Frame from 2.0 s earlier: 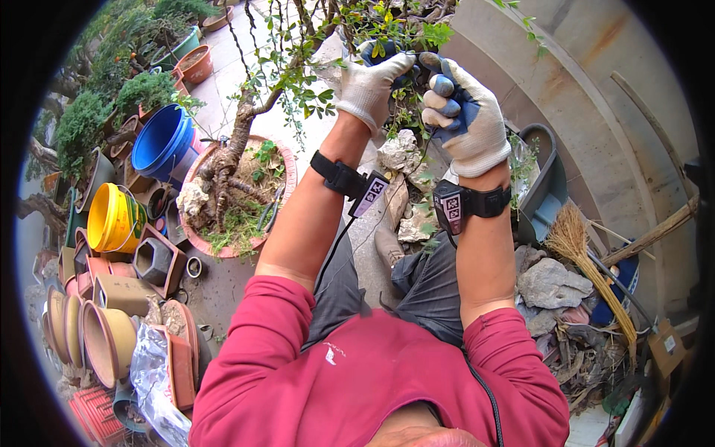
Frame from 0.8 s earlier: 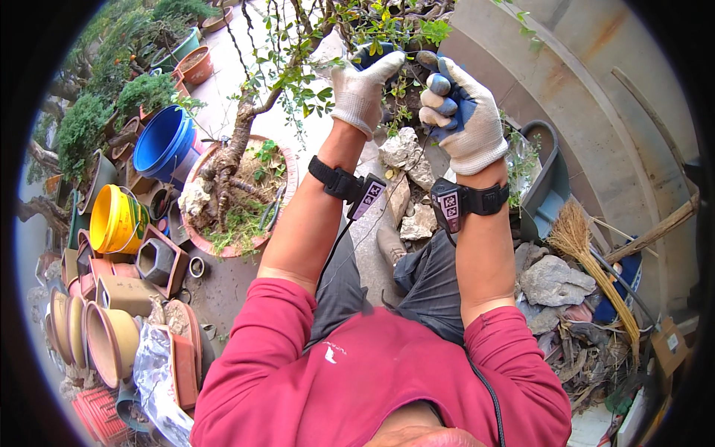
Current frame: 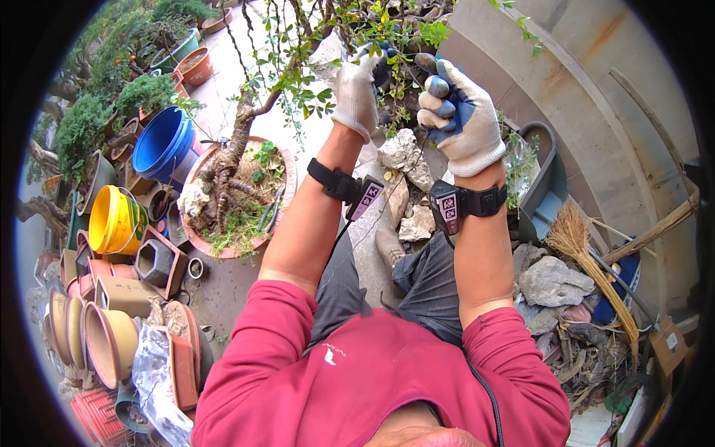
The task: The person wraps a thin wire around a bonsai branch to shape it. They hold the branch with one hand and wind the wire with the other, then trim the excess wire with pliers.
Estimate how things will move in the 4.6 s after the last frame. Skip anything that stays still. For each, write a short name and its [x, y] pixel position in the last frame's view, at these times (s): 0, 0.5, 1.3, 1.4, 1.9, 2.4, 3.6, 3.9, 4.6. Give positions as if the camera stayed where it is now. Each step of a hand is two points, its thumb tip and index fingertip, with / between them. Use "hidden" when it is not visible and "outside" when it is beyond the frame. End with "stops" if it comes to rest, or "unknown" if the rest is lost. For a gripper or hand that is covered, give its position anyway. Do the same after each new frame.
thin dark wire: [426, 142] [443, 89] [429, 68] [423, 65] [406, 65] [405, 161] [461, 103] stops
leafy bonsai branch: [387, 51] [385, 58] [394, 72] [394, 72] [402, 65] [405, 65] [403, 82] [402, 82] [410, 88]
left hand: [380, 58]/[387, 49] [383, 52]/[382, 51] [370, 43]/[378, 42] [369, 43]/[378, 43] [393, 58]/[392, 42] [393, 52]/[393, 50] [396, 57]/[387, 61] [391, 61]/[389, 61] [405, 71]/[408, 72]
right hand: [451, 66]/[420, 59] [456, 102]/[432, 105] [431, 81]/[442, 72] [423, 75]/[437, 64] [412, 61]/[416, 78] [410, 81]/[401, 102] [480, 120]/[455, 117] [492, 116]/[469, 108] [494, 120]/[477, 112]

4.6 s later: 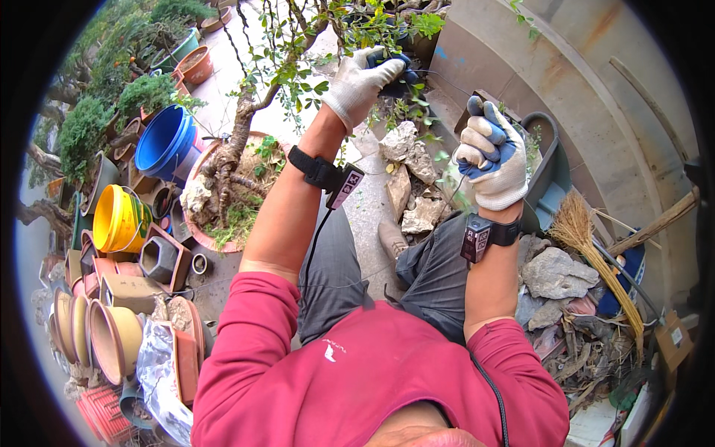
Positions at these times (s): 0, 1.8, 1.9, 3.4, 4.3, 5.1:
thin dark wire: [463, 92] [390, 124] [388, 124] [428, 184] [425, 186] [443, 94]
leafy bonsai branch: [407, 78] [423, 68] [423, 68] [419, 78] [416, 79] [409, 91]
left hand: [401, 61]/[405, 62] [423, 47]/[421, 50] [423, 46]/[419, 49] [410, 51]/[417, 57] [399, 62]/[413, 55] [412, 71]/[420, 72]
right hand: [492, 107]/[474, 99] [390, 139]/[368, 149] [389, 138]/[368, 145] [469, 113]/[452, 101] [462, 117]/[439, 107] [474, 109]/[450, 104]

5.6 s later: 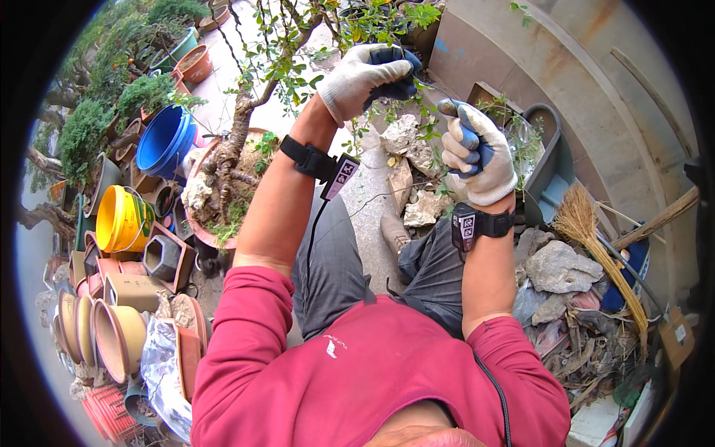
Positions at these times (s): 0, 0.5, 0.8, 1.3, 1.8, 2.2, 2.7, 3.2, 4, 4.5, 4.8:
thin dark wire: [442, 95] [449, 93] [451, 111] [452, 107] [436, 122] [438, 118] [428, 99] [401, 180] [400, 189] [397, 200] [388, 191]
leafy bonsai branch: [414, 83] [410, 86] [402, 86] [409, 85] [399, 84] [408, 88] [426, 72] [434, 72] [426, 74] [434, 80] [434, 81]
left hand: [408, 64]/[416, 65] [410, 70]/[408, 75] [408, 73]/[402, 76] [411, 62]/[409, 68] [403, 62]/[406, 66] [406, 61]/[412, 64] [425, 56]/[425, 58] [429, 54]/[429, 58] [416, 63]/[420, 63] [427, 70]/[431, 70] [432, 72]/[431, 70]
right hand: [472, 108]/[450, 110] [474, 103]/[451, 102] [477, 135]/[451, 130] [460, 125]/[446, 134] [446, 138]/[428, 153] [439, 134]/[433, 133] [423, 111]/[425, 98] [424, 85]/[423, 84] [445, 108]/[426, 115] [446, 121]/[430, 124] [432, 119]/[411, 111]

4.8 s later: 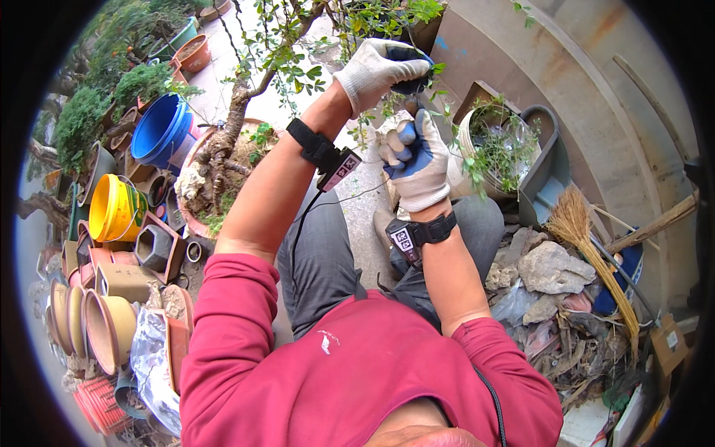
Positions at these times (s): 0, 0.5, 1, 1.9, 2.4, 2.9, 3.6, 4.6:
thin dark wire: [382, 184] [391, 202] [401, 201] [440, 140] [419, 125] [424, 102] [427, 93] [406, 172]
leafy bonsai branch: [432, 76] [424, 73] [413, 80] [402, 97] [403, 90] [410, 86] [422, 82] [428, 79]
left hand: [431, 67]/[430, 66] [418, 69]/[420, 67] [404, 73]/[412, 73] [404, 75]/[400, 84] [404, 74]/[403, 79] [396, 63]/[409, 72] [404, 66]/[409, 75] [408, 61]/[417, 68]
right hand: [428, 114]/[408, 105] [437, 99]/[413, 91] [451, 104]/[435, 90] [461, 170]/[442, 167] [415, 146]/[406, 138] [432, 112]/[426, 112] [438, 99]/[437, 102] [434, 92]/[423, 99]

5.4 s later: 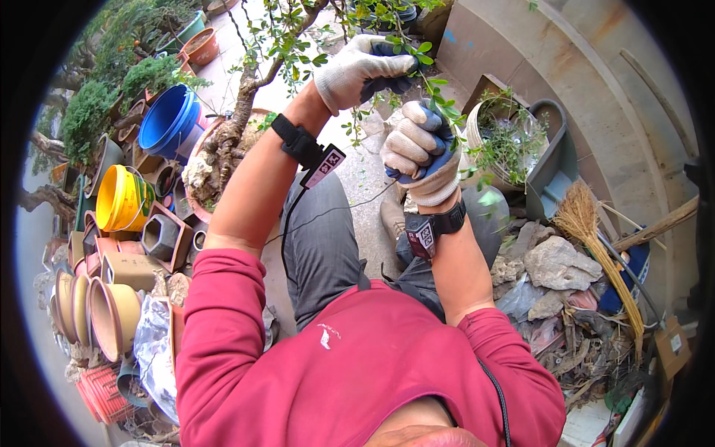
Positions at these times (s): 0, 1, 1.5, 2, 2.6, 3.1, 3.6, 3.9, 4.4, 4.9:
thin dark wire: [388, 188] [394, 201] [424, 199] [452, 108] [456, 111] [440, 127] [445, 105] [454, 91] [447, 92] [396, 198]
leafy bonsai branch: [425, 74] [432, 83] [429, 85] [423, 87] [425, 89] [430, 88] [436, 84] [442, 79] [446, 79] [441, 82]
left hand: [414, 61]/[416, 65] [430, 75]/[427, 78] [429, 73]/[428, 75] [422, 75]/[422, 76] [425, 81]/[423, 86] [427, 71]/[423, 78] [437, 68]/[433, 74] [442, 69]/[437, 70] [448, 70]/[443, 72] [442, 72]/[438, 77]
right hand: [439, 108]/[435, 126] [430, 144]/[405, 151] [460, 124]/[449, 112] [470, 123]/[449, 113] [477, 128]/[454, 121] [447, 141]/[433, 152] [442, 130]/[443, 119] [454, 100]/[458, 99] [442, 96]/[429, 110] [447, 115]/[434, 137]

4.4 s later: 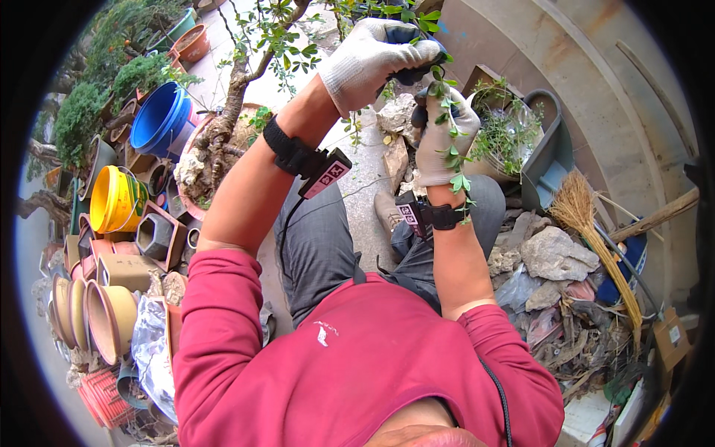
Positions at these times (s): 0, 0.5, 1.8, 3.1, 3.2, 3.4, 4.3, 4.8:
thin dark wire: [440, 80] [390, 189] [430, 137] [443, 126] [443, 127] [440, 135] [394, 172] [388, 200]
leafy bonsai branch: [439, 67] [434, 71] [439, 84] [418, 86] [418, 85] [421, 88] [449, 78] [441, 84]
left hand: [441, 59]/[436, 60] [435, 60]/[431, 66] [445, 80]/[438, 77] [421, 88]/[413, 89] [420, 87]/[411, 88] [424, 88]/[418, 91] [452, 73]/[448, 70] [443, 84]/[438, 84]
right hand: [435, 85]/[422, 100] [440, 104]/[427, 127] [431, 156]/[407, 152] [460, 146]/[438, 137] [459, 148]/[436, 138] [447, 155]/[434, 152] [413, 109]/[419, 115] [437, 121]/[438, 156]

